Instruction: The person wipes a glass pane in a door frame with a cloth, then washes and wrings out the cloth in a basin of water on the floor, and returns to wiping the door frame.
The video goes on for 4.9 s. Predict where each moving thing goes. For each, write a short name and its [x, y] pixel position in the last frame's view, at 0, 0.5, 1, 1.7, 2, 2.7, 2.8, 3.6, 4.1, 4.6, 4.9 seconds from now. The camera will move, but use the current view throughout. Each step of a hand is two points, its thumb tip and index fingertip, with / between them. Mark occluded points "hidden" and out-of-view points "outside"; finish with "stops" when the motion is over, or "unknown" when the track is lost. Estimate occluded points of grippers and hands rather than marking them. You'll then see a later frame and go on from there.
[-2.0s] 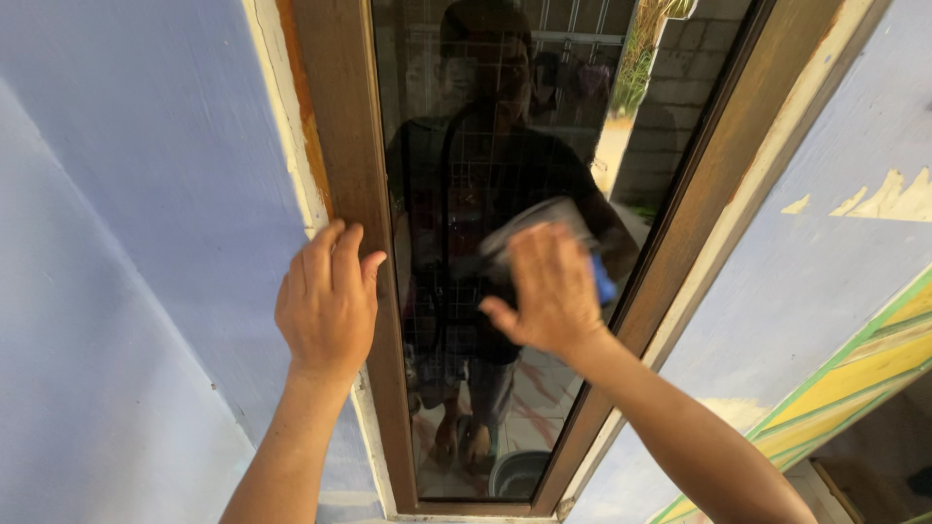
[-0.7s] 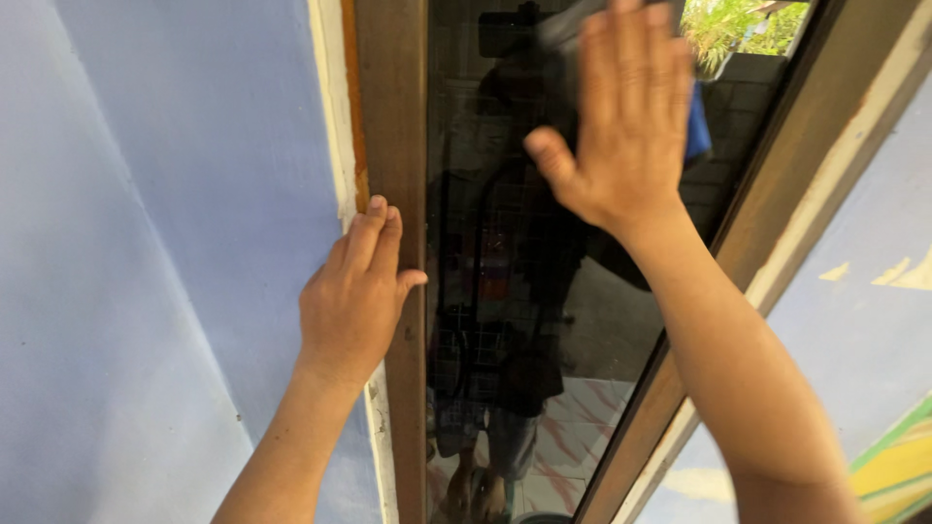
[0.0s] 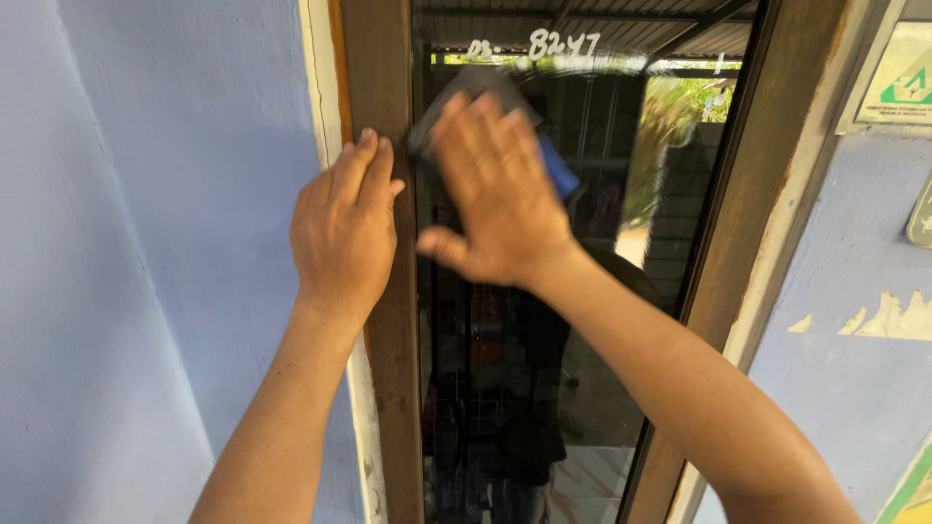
blue and gray cloth: [492, 143] [674, 115] [607, 71] [640, 12] outside outside outside [470, 386] [482, 430] [593, 291] [515, 338]
left hand: [398, 179]/[382, 145] [398, 146]/[378, 145] [407, 148]/[379, 132] [395, 131]/[376, 94] [375, 100]/[347, 27] [378, 115]/[351, 22] [393, 123]/[364, 30] [412, 331]/[394, 294] [405, 373]/[391, 342] [401, 325]/[381, 294] [401, 295]/[381, 270]
right hand: [419, 237]/[452, 122] [584, 116]/[689, 52] [518, 119]/[597, 20] [541, 53]/outside [468, 14]/outside outside [435, 38]/outside [446, 460]/[434, 384] [481, 493]/[445, 446] [529, 306]/[581, 263] [483, 385]/[476, 332]

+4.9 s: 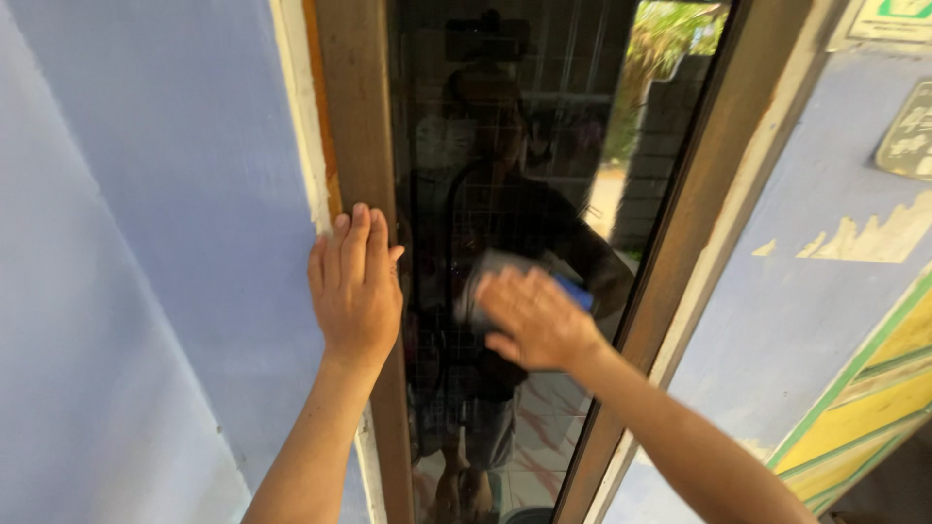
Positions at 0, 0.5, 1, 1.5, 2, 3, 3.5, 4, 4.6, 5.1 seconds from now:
blue and gray cloth: [518, 291] outside outside [659, 147] [587, 345] [566, 399] [512, 468] [551, 333] [548, 469] [589, 319]
left hand: [399, 242]/[377, 213] [402, 178]/[373, 144] outside outside [380, 198]/[361, 158] [382, 313]/[371, 287] [383, 324]/[377, 299] [369, 321]/[365, 294] [383, 330]/[369, 304] [377, 340]/[376, 315]
right hand: [483, 339]/[478, 284] outside outside [558, 167]/[678, 95] [523, 366]/[587, 329] [511, 418]/[566, 381] [491, 507]/[484, 458] [499, 371]/[534, 319] [508, 487]/[555, 464] [521, 341]/[583, 296]

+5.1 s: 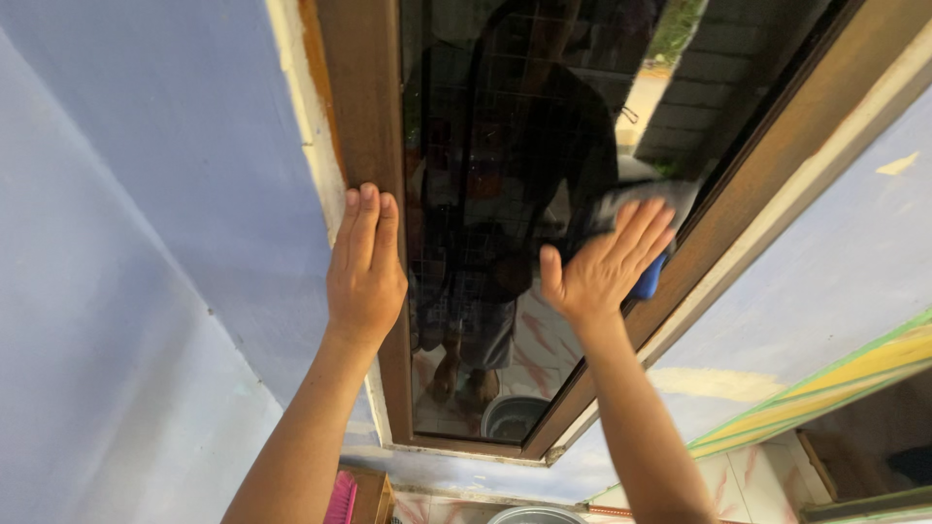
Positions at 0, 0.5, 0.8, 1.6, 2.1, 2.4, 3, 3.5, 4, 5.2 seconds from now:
blue and gray cloth: [635, 236] [455, 343] [457, 364] [455, 333] [463, 368] [550, 205] [507, 402] [590, 253] [522, 390] [641, 183]
left hand: [386, 224]/[390, 194] [384, 264]/[392, 238] [375, 273]/[389, 248] [374, 283]/[386, 260] [377, 285]/[383, 266] [365, 286]/[376, 263] [369, 290]/[381, 269] [366, 283]/[374, 263] [358, 288]/[371, 264] [378, 89]/[362, 33]
right hand: [550, 249]/[634, 209] [431, 378]/[425, 339] [447, 400]/[425, 366] [418, 363]/[414, 318] [453, 399]/[428, 372] [498, 246]/[501, 187] [496, 424]/[471, 401] [527, 272]/[589, 230] [483, 405]/[529, 387] [542, 213]/[629, 138]

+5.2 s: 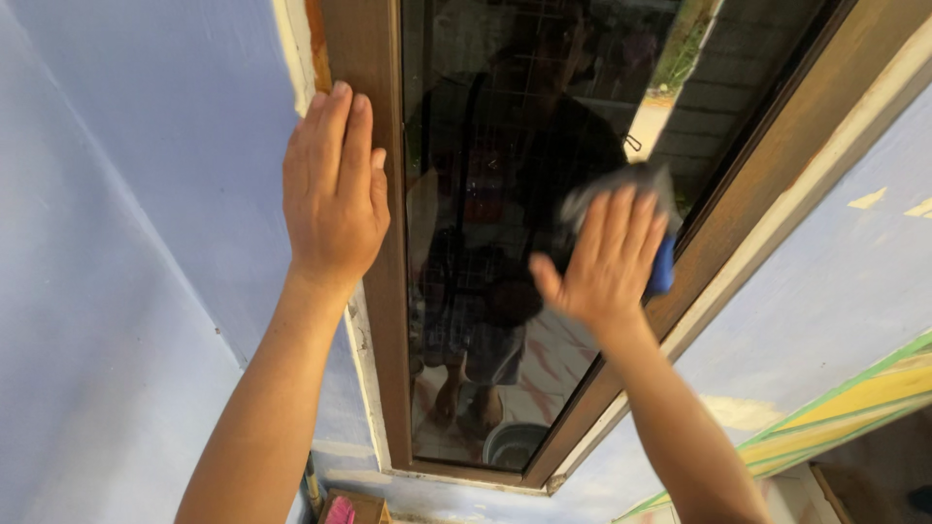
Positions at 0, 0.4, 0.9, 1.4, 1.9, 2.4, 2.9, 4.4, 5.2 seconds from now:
blue and gray cloth: [620, 226] [480, 226] [735, 30] [660, 108] [561, 28] outside outside [478, 288] [448, 407]
left hand: [376, 150]/[361, 105] [380, 142]/[369, 106] [387, 118]/[370, 76] [395, 58]/[372, 39] outside outside outside [403, 131]/[402, 94] [436, 377]/[426, 354]
right hand: [531, 255]/[606, 186] [426, 304]/[434, 217] [556, 25]/outside [555, 172]/[633, 74] [463, 156]/[502, 4] outside outside [440, 347]/[432, 285] [466, 388]/[456, 380]

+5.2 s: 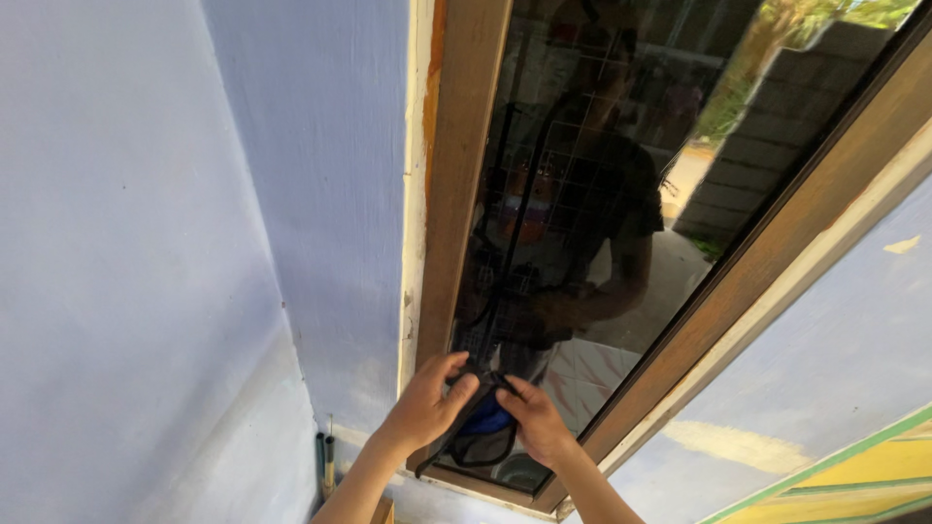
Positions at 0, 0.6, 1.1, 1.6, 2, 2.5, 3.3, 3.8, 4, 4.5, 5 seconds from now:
blue and gray cloth: [481, 410] [509, 405] [516, 421] [494, 439] [486, 434] [489, 428] [506, 434] [541, 425] [543, 421] [633, 291] [735, 162]
left hand: [474, 377]/[464, 354] [473, 408]/[478, 370] [467, 404]/[470, 398] [434, 440]/[451, 405] [419, 385]/[413, 418] [414, 384]/[408, 373] [473, 387]/[482, 422] [517, 371]/[519, 394] [534, 359]/[524, 371] [442, 257]/[425, 214] [451, 214]/[441, 159]
right hand: [498, 393]/[487, 384] [542, 368]/[529, 366] [546, 389]/[543, 396] [547, 447]/[532, 427] [560, 405]/[555, 408] [557, 439]/[554, 402] [525, 407]/[522, 404] [567, 424]/[547, 403] [559, 424]/[540, 402] [565, 301]/[634, 272] [602, 227]/[699, 123]

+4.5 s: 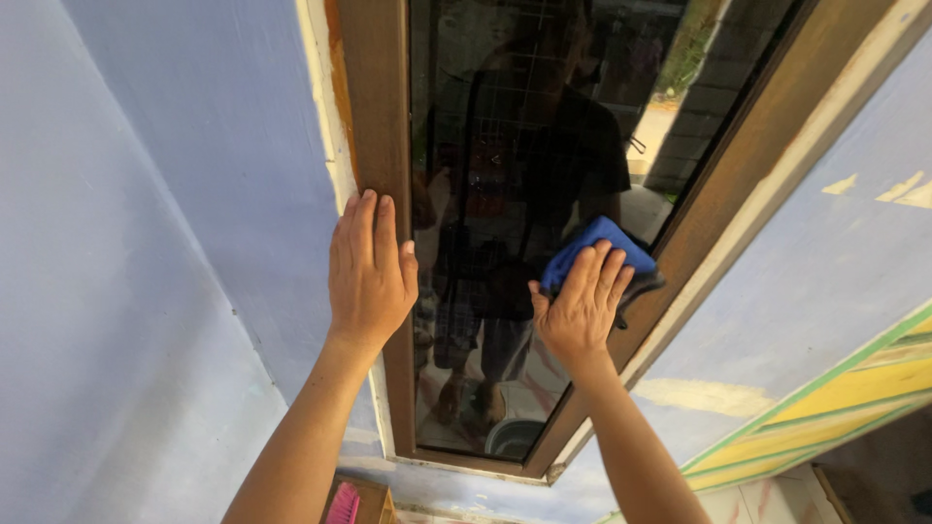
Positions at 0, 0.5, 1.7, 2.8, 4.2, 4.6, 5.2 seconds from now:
blue and gray cloth: [600, 268] [680, 130] outside [486, 95] [536, 221] [548, 237] [528, 367]
left hand: [407, 245]/[386, 202] [412, 200]/[395, 145] outside outside [405, 157]/[377, 96] [404, 181]/[373, 123] [398, 180]/[369, 124]
right hand: [536, 282]/[599, 249] [560, 204]/[644, 94] [449, 56]/outside [429, 200]/[456, 89] [493, 267]/[509, 210] [507, 268]/[517, 226] [490, 368]/[536, 354]

